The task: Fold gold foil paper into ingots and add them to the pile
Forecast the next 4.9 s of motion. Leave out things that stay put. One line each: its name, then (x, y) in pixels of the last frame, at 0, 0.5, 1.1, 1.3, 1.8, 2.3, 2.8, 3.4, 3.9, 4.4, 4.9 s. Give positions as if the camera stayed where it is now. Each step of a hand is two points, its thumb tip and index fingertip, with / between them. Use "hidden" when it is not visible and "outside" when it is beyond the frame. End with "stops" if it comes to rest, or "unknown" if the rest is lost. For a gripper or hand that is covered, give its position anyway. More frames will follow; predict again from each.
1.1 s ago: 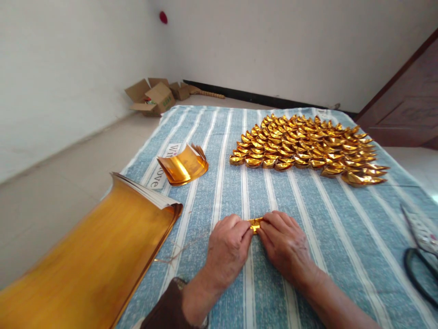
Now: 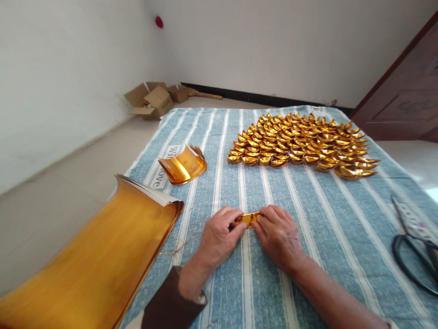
small folded gold foil piece: (249, 219) (251, 220) (253, 220) (253, 220) (257, 217) stops
right hand: (255, 219)/(257, 226) (258, 218)/(257, 227) (262, 220)/(255, 225) (263, 227)/(253, 224) (257, 243)/(250, 226) (263, 237)/(255, 229) (263, 237)/(255, 225) (266, 234)/(260, 227) stops

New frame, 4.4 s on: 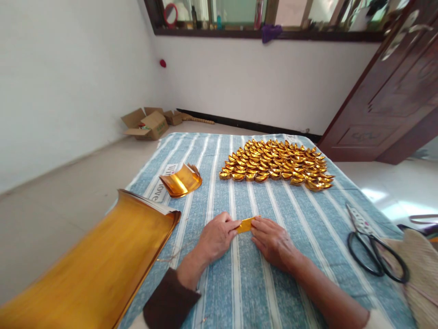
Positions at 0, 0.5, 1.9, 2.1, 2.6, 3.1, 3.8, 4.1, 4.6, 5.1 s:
small folded gold foil piece: (246, 225) (245, 226) (245, 225) (244, 224) (243, 226) (246, 219) (252, 220) (245, 232) (247, 238) (247, 234)
left hand: (235, 231)/(242, 227) (232, 232)/(241, 228) (232, 227)/(237, 228) (235, 222)/(236, 221) (236, 229)/(237, 225) (240, 222)/(241, 223) (245, 219)/(251, 223) (241, 228)/(245, 233) (246, 240)/(246, 239) (245, 242)/(245, 240)
right hand: (253, 236)/(249, 236) (254, 236)/(248, 235) (255, 235)/(255, 241) (254, 236)/(254, 240) (253, 237)/(252, 237) (263, 218)/(263, 206) (263, 231)/(256, 236) (252, 244)/(250, 248) (252, 250)/(249, 250) (252, 249)/(248, 250)

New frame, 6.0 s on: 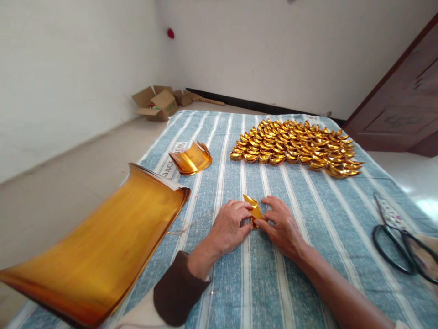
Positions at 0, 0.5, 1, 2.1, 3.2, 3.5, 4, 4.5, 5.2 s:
left hand: (251, 225)/(255, 221) (252, 216)/(256, 218) stops

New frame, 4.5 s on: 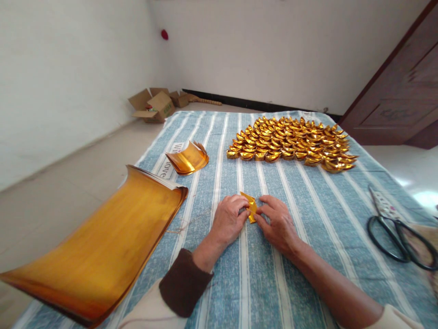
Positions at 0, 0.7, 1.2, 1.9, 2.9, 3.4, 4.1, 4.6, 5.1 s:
small folded gold foil piece: (252, 208) (253, 209) (253, 209) (253, 208) (253, 209) (253, 209) (250, 207) (247, 204) (242, 201)
left hand: (249, 212)/(252, 210) (249, 213)/(251, 210) (249, 213)/(251, 210) (249, 212)/(251, 210) (249, 213)/(252, 210) (249, 212)/(251, 210) (246, 211)/(250, 211) (239, 203)/(240, 198) (235, 202)/(238, 202)
right hand: (257, 214)/(256, 216) (261, 214)/(259, 218) (262, 214)/(262, 222) (263, 217)/(261, 221) (262, 217)/(260, 218) (261, 217)/(261, 220) (254, 215)/(257, 212) (252, 213)/(254, 211) (246, 208)/(246, 208)

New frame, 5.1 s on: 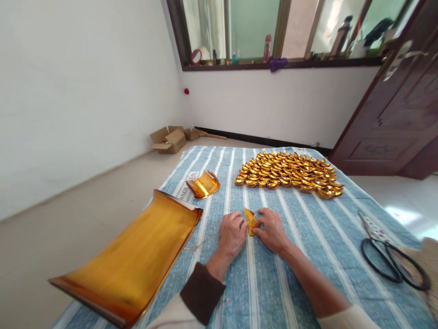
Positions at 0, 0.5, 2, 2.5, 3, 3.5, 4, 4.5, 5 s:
right hand: (254, 230)/(254, 230) (254, 231)/(253, 232) (248, 231)/(249, 237) (248, 230)/(247, 236) (252, 224)/(252, 234) (252, 224)/(253, 234) (250, 227)/(251, 230) (252, 229)/(246, 231) (251, 231)/(245, 231)

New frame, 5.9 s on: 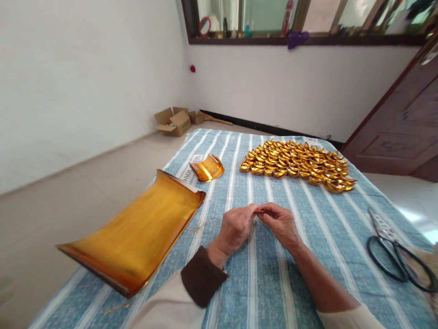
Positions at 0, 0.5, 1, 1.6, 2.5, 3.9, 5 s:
small folded gold foil piece: (257, 212) (254, 222) (253, 231) (252, 227) (252, 222) stops
left hand: (256, 217)/(257, 212) (256, 221)/(258, 223) (249, 230)/(257, 224) (252, 228)/(255, 214) (250, 230)/(255, 213) (246, 223)/(255, 209) (250, 223)/(255, 213)
right hand: (258, 213)/(256, 212) (260, 219)/(255, 223) (256, 229)/(251, 231) (255, 235)/(250, 235) (255, 228)/(252, 234) (254, 224)/(256, 231) (254, 226)/(256, 232)

